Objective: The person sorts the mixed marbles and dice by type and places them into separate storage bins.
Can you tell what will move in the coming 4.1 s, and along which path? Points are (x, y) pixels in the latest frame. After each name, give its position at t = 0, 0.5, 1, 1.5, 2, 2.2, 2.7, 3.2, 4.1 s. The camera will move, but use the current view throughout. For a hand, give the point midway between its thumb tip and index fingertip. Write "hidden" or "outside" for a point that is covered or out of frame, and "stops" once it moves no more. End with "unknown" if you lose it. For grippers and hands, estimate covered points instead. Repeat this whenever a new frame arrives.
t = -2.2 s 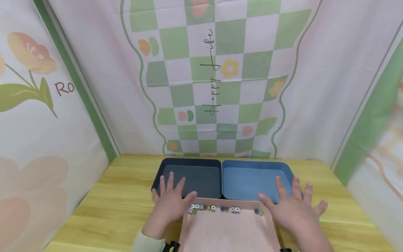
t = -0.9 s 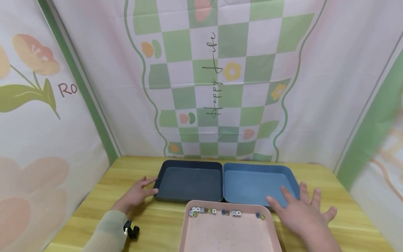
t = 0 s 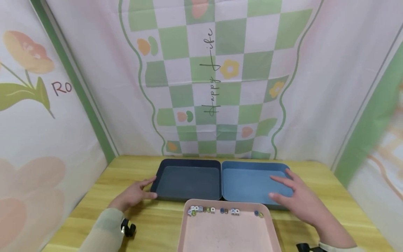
right hand: (277, 186) (278, 206) (270, 210) (267, 212) (266, 215) (265, 216) (264, 217) (266, 218) (264, 220)

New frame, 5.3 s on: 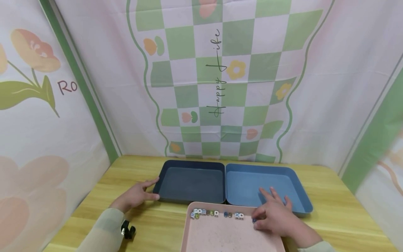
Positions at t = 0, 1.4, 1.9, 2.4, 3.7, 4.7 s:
right hand: (261, 224) (260, 222) (261, 218) (263, 212) (269, 173) (263, 171)

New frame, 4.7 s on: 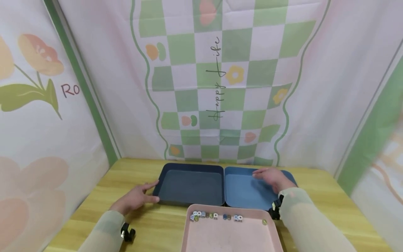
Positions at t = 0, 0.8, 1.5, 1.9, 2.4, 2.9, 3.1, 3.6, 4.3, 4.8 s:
right hand: (261, 174) (261, 175) (262, 174) (263, 172) (262, 172) (262, 172) (262, 170) (272, 168) (282, 174) (281, 199)

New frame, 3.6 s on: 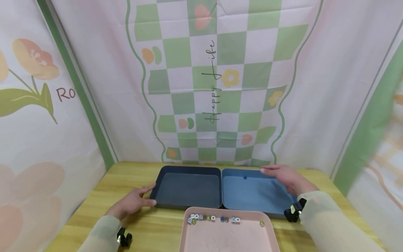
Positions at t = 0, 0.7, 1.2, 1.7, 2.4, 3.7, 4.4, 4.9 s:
right hand: (268, 169) (278, 175) (277, 200) (273, 213) (263, 218) (268, 223) (267, 227) (268, 228)

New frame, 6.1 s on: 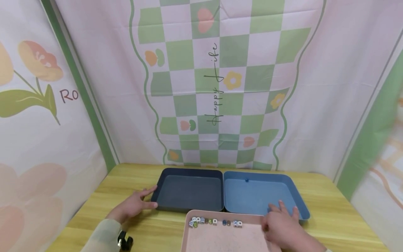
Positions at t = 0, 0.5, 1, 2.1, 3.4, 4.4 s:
yellow-green glass marble: (265, 228) (265, 228) (264, 229) hidden hidden (264, 189)
right hand: (273, 234) (273, 234) (272, 235) (274, 210) (272, 183) (278, 179)

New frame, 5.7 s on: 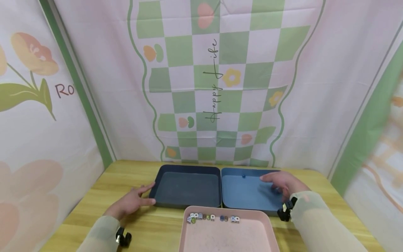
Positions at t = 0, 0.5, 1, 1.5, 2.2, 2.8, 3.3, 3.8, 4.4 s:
right hand: (272, 178) (269, 178) (267, 179) (267, 180) (267, 179) (247, 182) (238, 208) (234, 215) (235, 220)

